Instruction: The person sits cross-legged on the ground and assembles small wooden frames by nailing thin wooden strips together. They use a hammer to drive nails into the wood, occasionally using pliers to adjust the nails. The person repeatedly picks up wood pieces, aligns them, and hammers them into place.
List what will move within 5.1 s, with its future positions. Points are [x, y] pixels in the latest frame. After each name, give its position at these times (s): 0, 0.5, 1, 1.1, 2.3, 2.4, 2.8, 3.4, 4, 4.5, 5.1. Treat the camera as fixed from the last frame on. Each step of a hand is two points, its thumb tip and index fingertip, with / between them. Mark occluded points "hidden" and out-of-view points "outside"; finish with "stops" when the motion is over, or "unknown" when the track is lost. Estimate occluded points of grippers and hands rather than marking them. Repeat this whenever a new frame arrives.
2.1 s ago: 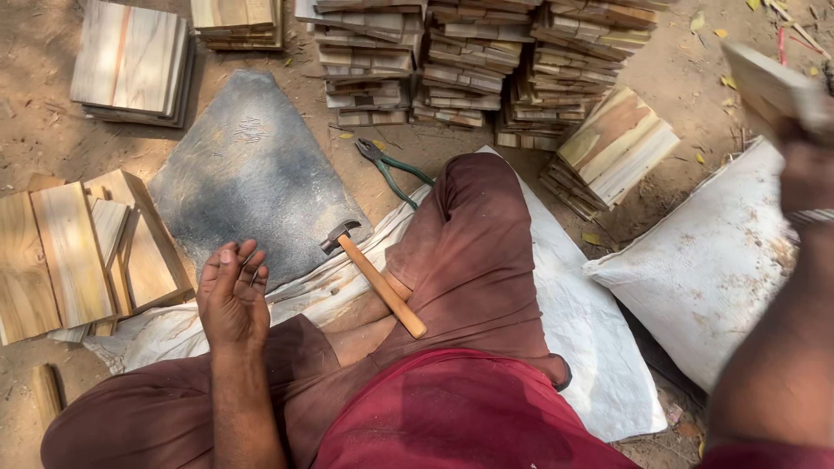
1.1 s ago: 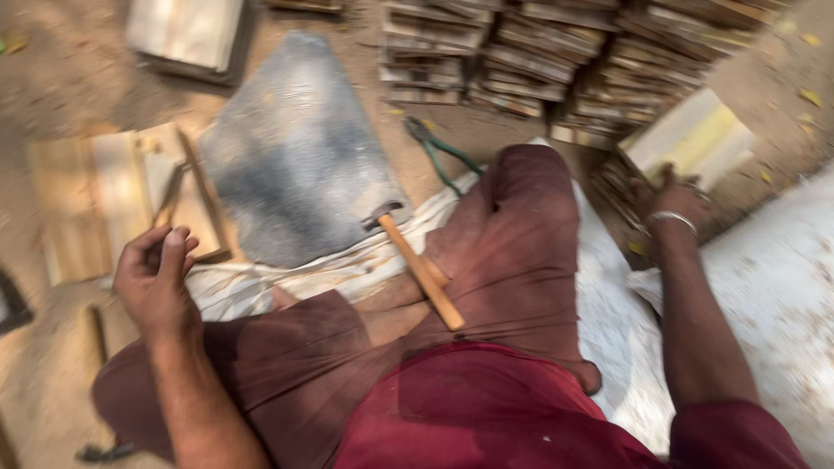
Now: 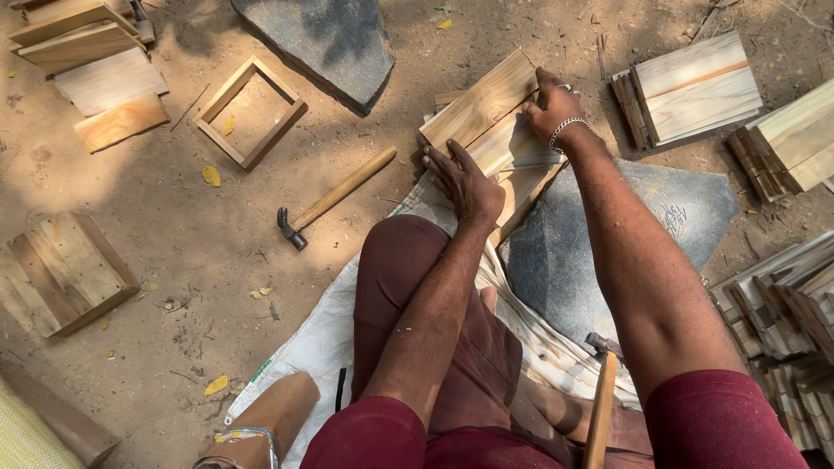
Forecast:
orange-brown wooden plank: [478, 100] [574, 148] [621, 243] [622, 241] [619, 264] [619, 267] [624, 265] [639, 266] [673, 263] [623, 273] [629, 274]
pale wooden plank: [506, 139] [575, 197] [602, 280] [602, 278] [604, 296] stops
left hand: [492, 177]/[445, 141] [531, 219]/[512, 162] [565, 259]/[562, 219] [564, 247]/[561, 217] [573, 238]/[561, 226] [576, 240]/[560, 228] [586, 240]/[576, 220] [596, 234]/[594, 225] [595, 248]/[599, 255] [571, 248]/[570, 240] [607, 234]/[604, 218]
right hand: [526, 110]/[543, 73] [621, 196]/[645, 161] [638, 298]/[673, 282] [638, 297]/[667, 281] [660, 289]/[683, 278] [656, 289]/[686, 276] [656, 291]/[685, 279] [684, 290]/[699, 279] [702, 303]/[726, 307] [659, 294]/[675, 286] [647, 299]/[672, 290]

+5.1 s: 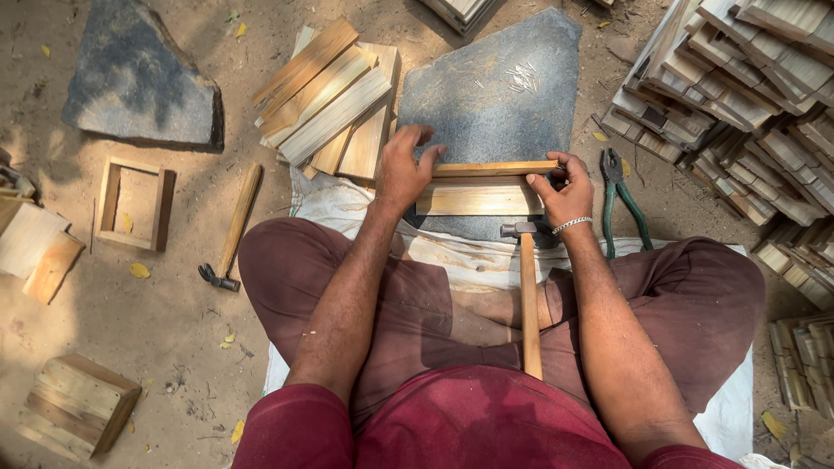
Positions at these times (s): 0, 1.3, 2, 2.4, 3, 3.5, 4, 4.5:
claw hammer with orange wooden handle: [529, 298] [529, 298] [529, 298] [529, 298] [518, 298] [543, 252] [517, 221] [507, 225]
left hand: [443, 148]/[433, 135] [470, 142]/[469, 139] [472, 143]/[471, 140] [500, 152]/[499, 148] [504, 158]/[502, 160] stops
right hand: [530, 179]/[549, 158] [536, 177]/[546, 173] [529, 174]/[539, 168] [540, 180]/[544, 170] [514, 273]/[537, 220] [560, 242]/[588, 201] [544, 227]/[564, 180] [546, 229]/[565, 183]

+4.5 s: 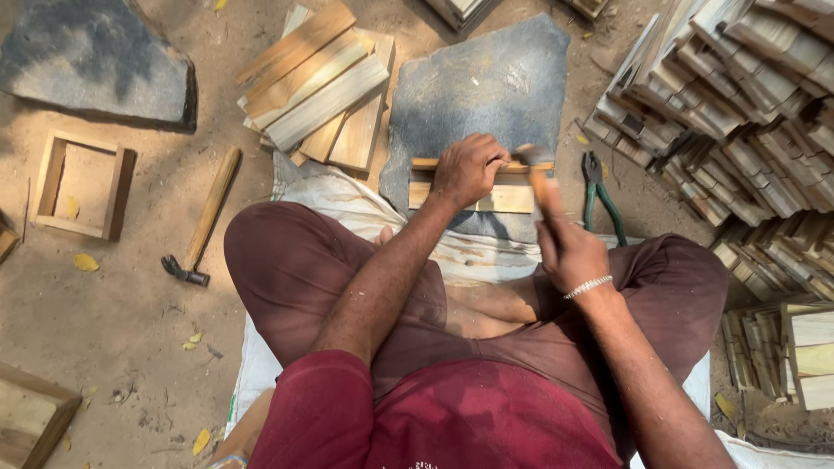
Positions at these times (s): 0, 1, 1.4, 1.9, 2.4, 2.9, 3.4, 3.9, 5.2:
orange-brown wooden plank: [482, 165] [485, 165] [481, 164] [474, 141] [478, 155] [475, 151] [475, 152] [473, 150] [512, 162]
pale wooden plank: [477, 198] [477, 198] [477, 198] [477, 198] [478, 201] [477, 197] [474, 198] [476, 196] [507, 194]
claw hammer with orange wooden handle: [550, 211] [540, 213] [541, 212] [575, 220] [552, 193] [556, 195] [545, 202] [551, 180] [578, 244]
left hand: [504, 160]/[502, 163] [500, 167]/[501, 145] [498, 165]/[500, 144] [482, 169]/[486, 143] [442, 188]/[425, 158] [444, 185]/[421, 164] [442, 184]/[419, 164] [471, 208]/[464, 163] [460, 180]/[447, 143]
right hand: [546, 227]/[569, 183] [527, 223]/[556, 186] [528, 224]/[547, 180] [544, 214]/[551, 203] [526, 189]/[545, 170] [524, 193]/[542, 170] [522, 194]/[542, 171] [546, 163]/[557, 149] [567, 179]/[575, 175]

